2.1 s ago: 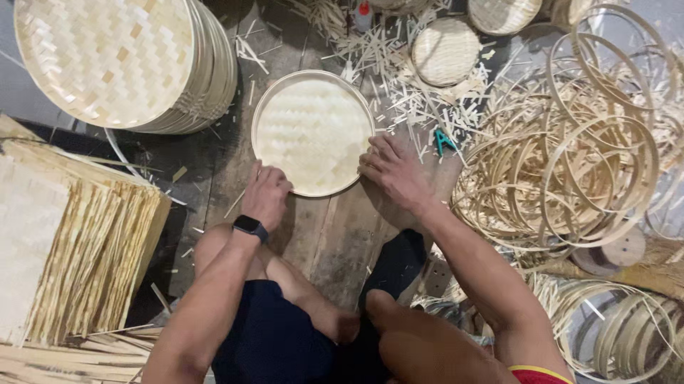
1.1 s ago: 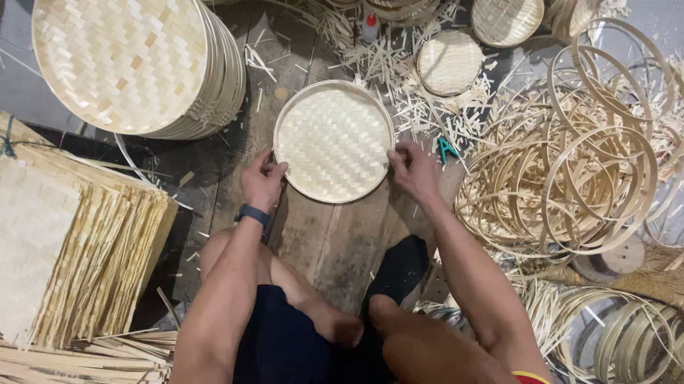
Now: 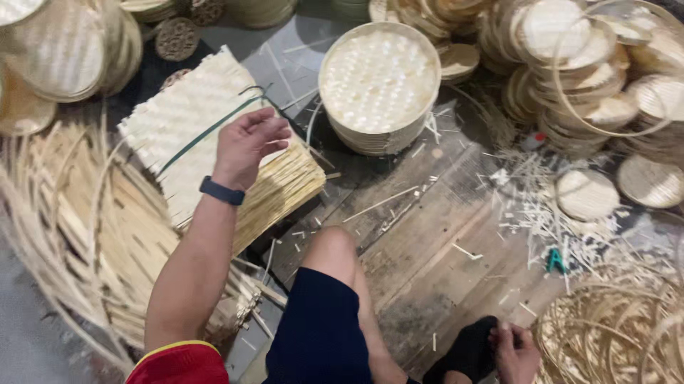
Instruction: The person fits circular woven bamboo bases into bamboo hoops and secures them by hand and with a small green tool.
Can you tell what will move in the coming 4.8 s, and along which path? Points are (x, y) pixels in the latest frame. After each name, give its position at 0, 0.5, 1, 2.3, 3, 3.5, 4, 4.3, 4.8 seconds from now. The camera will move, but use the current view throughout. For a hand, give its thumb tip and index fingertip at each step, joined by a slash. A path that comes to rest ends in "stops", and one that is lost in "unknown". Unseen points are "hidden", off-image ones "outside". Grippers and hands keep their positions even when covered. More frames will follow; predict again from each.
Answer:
round woven bamboo tray: (379, 77) (349, 75) (410, 98) (461, 256) (455, 254) (453, 254) (453, 254) (454, 250) (450, 254)
thin bamboo hoop: (679, 369) (679, 369) (680, 383) (448, 260) (436, 258) (435, 258) (435, 260) (435, 256) (439, 255)
small green clamp: (555, 260) (555, 260) (555, 260) (555, 260) (555, 260) (535, 255) (527, 211) (556, 209) (556, 209)
left hand: (273, 122)/(272, 113) (297, 80)/(291, 74) (321, 112)/(318, 112) (455, 206)/(460, 198) (443, 207)/(452, 201) (453, 205)/(460, 204) (457, 215)/(465, 211) (464, 209)/(470, 201) (401, 275)/(404, 265)
right hand: (503, 320)/(501, 321) (485, 366)/(482, 368) outside (528, 273)/(535, 270) (505, 266)/(510, 261) (516, 266)/(532, 261) (501, 234)/(497, 226) (486, 255)/(500, 242) (436, 304)/(446, 304)

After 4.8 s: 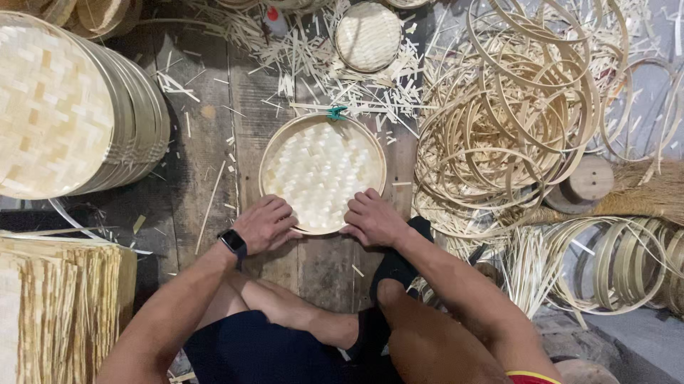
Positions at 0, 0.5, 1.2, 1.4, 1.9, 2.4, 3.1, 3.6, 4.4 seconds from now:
round woven bamboo tray: (323, 174) (323, 170) (323, 167) (317, 171) (318, 162) (324, 153) (325, 152) (321, 158) (322, 164)
thin bamboo hoop: (323, 174) (323, 170) (323, 167) (317, 171) (318, 162) (324, 153) (325, 152) (321, 158) (322, 164)
left hand: (297, 233)/(292, 222) (304, 225)/(291, 219) (303, 222)/(296, 207) (264, 180)/(252, 175) (275, 192)/(258, 169) (304, 216)/(302, 210) (314, 217)/(306, 208) (312, 222)/(296, 211) (315, 224)/(301, 211)
right hand: (344, 230)/(352, 222) (351, 227)/(349, 220) (333, 230)/(331, 224) (340, 234)/(338, 230) (362, 220)/(359, 214) (343, 216)/(344, 211) (343, 210)/(346, 212) (310, 128)/(312, 109) (342, 108)/(356, 112)

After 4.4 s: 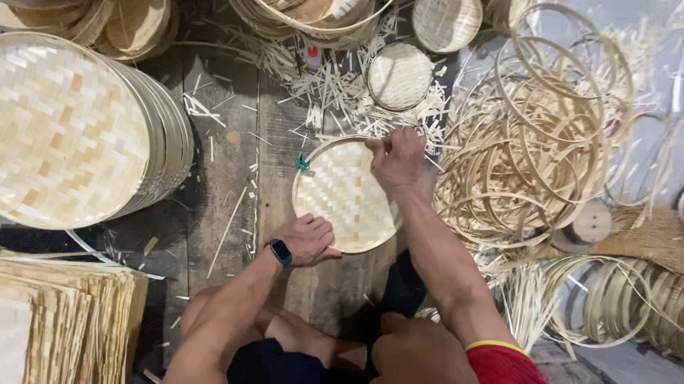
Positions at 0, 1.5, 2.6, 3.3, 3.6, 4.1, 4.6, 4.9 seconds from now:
round woven bamboo tray: (348, 194) (346, 171) (350, 170) (357, 169) (361, 166) (353, 229) (341, 224) (336, 193)
thin bamboo hoop: (348, 194) (346, 171) (350, 170) (357, 169) (361, 166) (353, 229) (341, 224) (336, 193)
small green clamp: (303, 163) (303, 163) (303, 163) (303, 163) (303, 163) (347, 203) (376, 190) (441, 206)
left hand: (339, 254)/(325, 240) (335, 233)/(330, 228) (338, 229)/(335, 227) (316, 206)/(303, 215) (325, 208)/(304, 208) (299, 223)/(293, 207) (306, 178)/(305, 167) (323, 199)/(315, 191)
right hand: (370, 138)/(385, 144) (352, 241)/(352, 232) (365, 236)/(379, 220) (346, 239)/(364, 228) (355, 238)/(367, 225) (336, 198)/(335, 172) (363, 178)/(364, 162) (433, 177)/(425, 175)

